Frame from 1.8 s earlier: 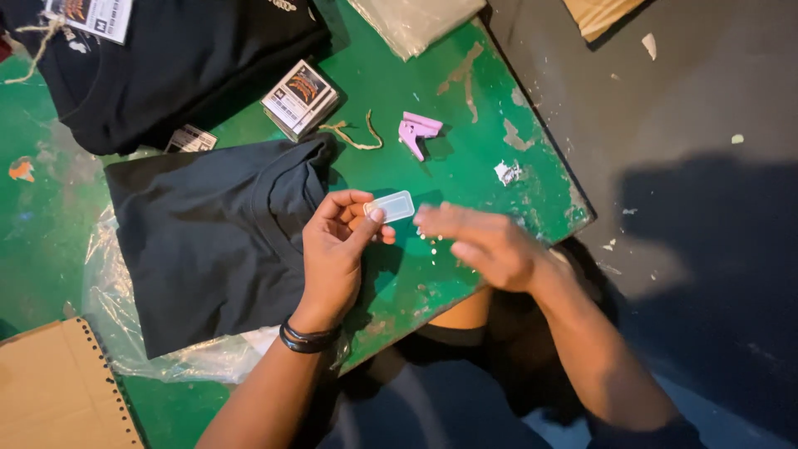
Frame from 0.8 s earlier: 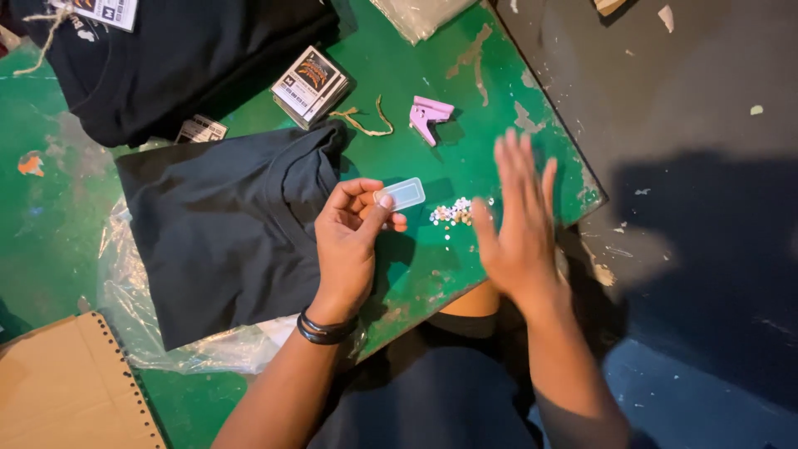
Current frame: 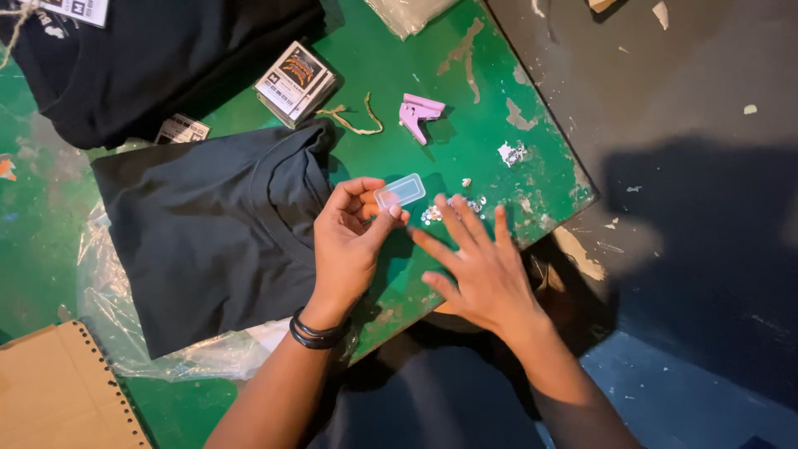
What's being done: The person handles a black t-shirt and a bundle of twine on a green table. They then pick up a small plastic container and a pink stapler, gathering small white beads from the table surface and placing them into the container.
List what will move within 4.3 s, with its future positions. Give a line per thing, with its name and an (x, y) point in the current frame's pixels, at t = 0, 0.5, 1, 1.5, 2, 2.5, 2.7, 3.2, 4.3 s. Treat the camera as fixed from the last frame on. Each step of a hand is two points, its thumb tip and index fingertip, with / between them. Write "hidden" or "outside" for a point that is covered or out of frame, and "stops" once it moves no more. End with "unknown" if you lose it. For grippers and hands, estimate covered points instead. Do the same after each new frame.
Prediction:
small clear plastic container: (400, 192) (400, 190) (405, 187) (422, 201) (422, 198) (419, 200) (418, 200) (408, 199) (409, 196)
pile of small white beads: (449, 211) (452, 198) (456, 208) (468, 206) (459, 207) (453, 203) (441, 195) (411, 202) (407, 200)
left hand: (395, 208)/(381, 182) (401, 209)/(392, 184) (402, 216)/(398, 182) (410, 220)/(420, 175) (406, 213)/(414, 179) (401, 211)/(411, 183) (398, 209)/(408, 181) (391, 203)/(401, 178) (400, 211)/(401, 159)
right hand: (427, 275)/(413, 225) (424, 246)/(421, 200) (464, 209)/(440, 190) (471, 224)/(467, 186) (446, 208)/(457, 193) (457, 198)/(451, 194) (440, 194)/(433, 189) (423, 197)/(411, 201) (418, 191)/(403, 189)

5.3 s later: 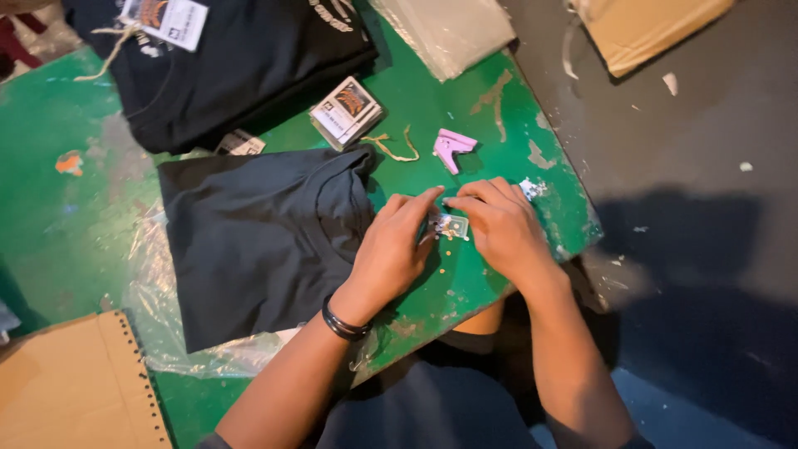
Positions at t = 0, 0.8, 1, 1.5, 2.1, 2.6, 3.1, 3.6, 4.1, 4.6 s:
small clear plastic container: (450, 226) (447, 224) (441, 226) (444, 212) (434, 203) (434, 202) (438, 204) (435, 205) (437, 205) (444, 210)
pile of small white beads: (448, 229) (448, 229) (448, 231) (490, 239) (485, 237) (481, 233) (478, 230) (476, 230) (474, 229) (483, 232)
left hand: (430, 239)/(440, 190) (428, 241)/(438, 193) (429, 240)/(438, 194) (429, 233)/(437, 192) (418, 221)/(422, 189) (421, 221)/(425, 195) (423, 221)/(429, 199) (418, 220)/(426, 199) (420, 220)/(427, 202) (426, 224)/(433, 205)
right hand: (468, 210)/(455, 207) (453, 198)/(457, 202) (454, 220)/(454, 222) (512, 238)/(525, 201) (452, 264)/(505, 210) (458, 247)/(493, 205) (440, 252)/(489, 203) (437, 240)/(489, 190) (445, 231)/(493, 185) (468, 238)/(498, 195)

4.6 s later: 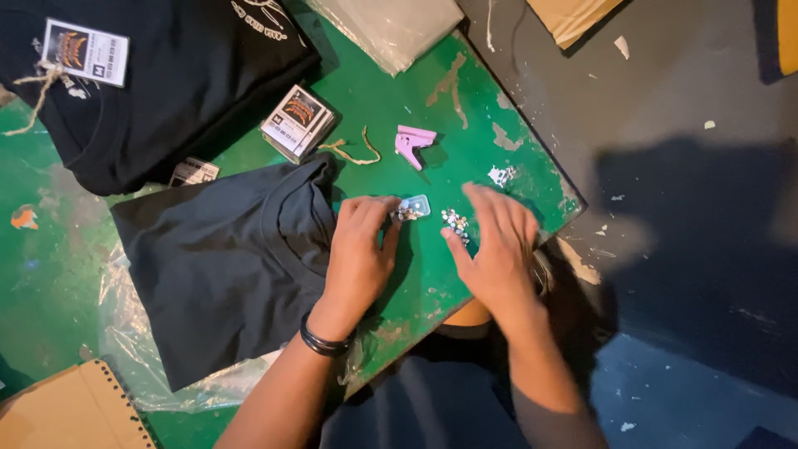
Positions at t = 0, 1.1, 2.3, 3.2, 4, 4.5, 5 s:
small clear plastic container: (411, 208) (411, 207) (415, 221) (422, 220) stops
pile of small white beads: (455, 224) (458, 236) (421, 224) (429, 223) stops
left hand: (396, 225)/(399, 205) (395, 223)/(400, 205) (408, 237)/(414, 212) stops
right hand: (441, 233)/(464, 185) (463, 249)/(453, 224) (427, 217)/(418, 219) (451, 212)/(437, 201) (439, 220)/(429, 211) (439, 223)/(432, 222) (442, 222)/(434, 222)

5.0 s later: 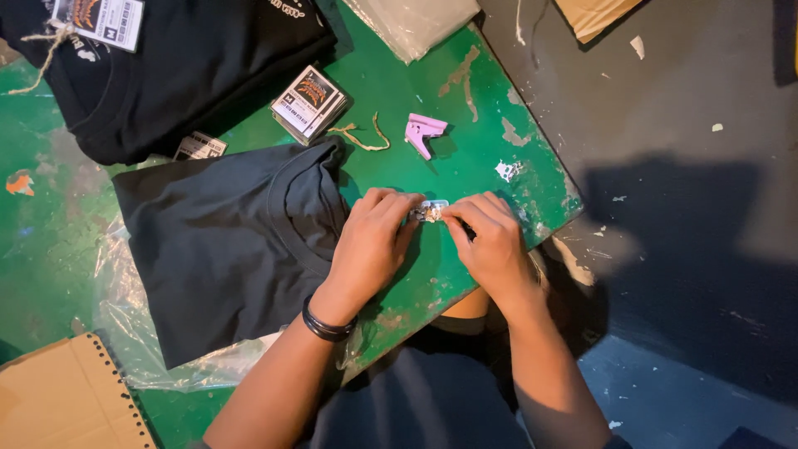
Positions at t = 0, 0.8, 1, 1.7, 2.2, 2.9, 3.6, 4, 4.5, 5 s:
pile of small white beads: (435, 215) (469, 224) (462, 221) (458, 219) (433, 212) (463, 216) (449, 217) (449, 218) (428, 207) (428, 208)
right hand: (449, 213)/(443, 212) (474, 234)/(472, 213) (467, 227)/(461, 217) (466, 210)/(463, 210) (442, 204)/(432, 200) (470, 226)/(469, 207) (454, 218)/(450, 216) (450, 207)/(448, 195) (436, 202)/(421, 187) (437, 207)/(423, 186)

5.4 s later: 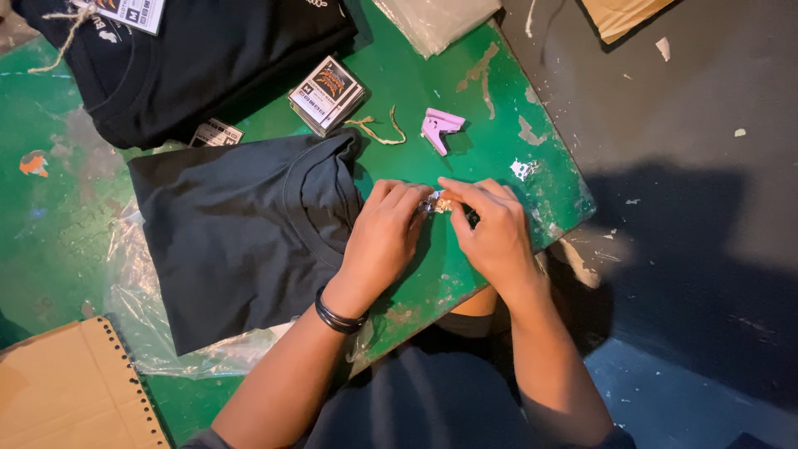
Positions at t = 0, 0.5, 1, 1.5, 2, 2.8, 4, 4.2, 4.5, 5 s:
pile of small white beads: (443, 205) (441, 205) (444, 205) (443, 205) (438, 206) (469, 214) (443, 202) (445, 202) (466, 214) (462, 212)
right hand: (456, 205)/(440, 182) (455, 206)/(444, 182) (446, 204)/(439, 180) (456, 204)/(436, 182) (445, 205)/(436, 181) (492, 220)/(487, 202) (451, 199)/(442, 195) (457, 200)/(446, 191) (492, 207)/(480, 192) (472, 224)/(466, 211)

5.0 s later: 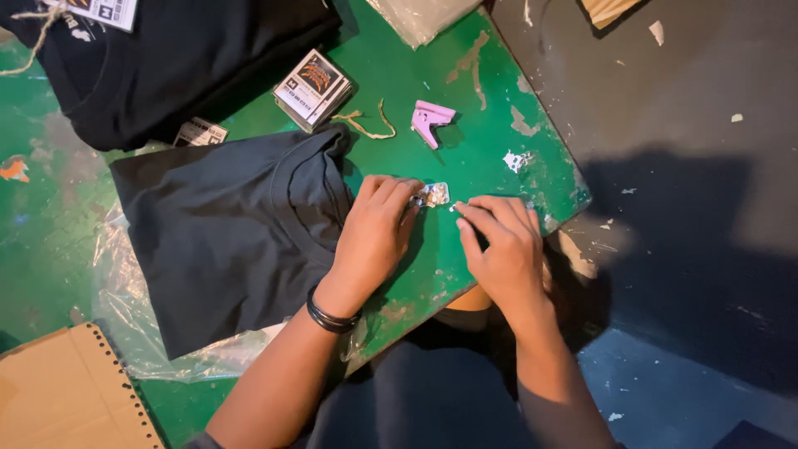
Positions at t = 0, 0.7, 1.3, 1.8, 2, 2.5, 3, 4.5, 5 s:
pile of small white beads: (455, 208) (451, 207) (443, 198) (462, 209) (460, 210) (455, 201) (440, 197) (433, 193) (427, 195)
right hand: (465, 220)/(459, 207) (450, 210)/(455, 211) (453, 194)/(449, 189) (469, 219)/(465, 203) (464, 215)/(461, 204) (457, 205)/(463, 206) (447, 198)/(449, 200) (450, 198)/(460, 204) (432, 190)/(429, 186)

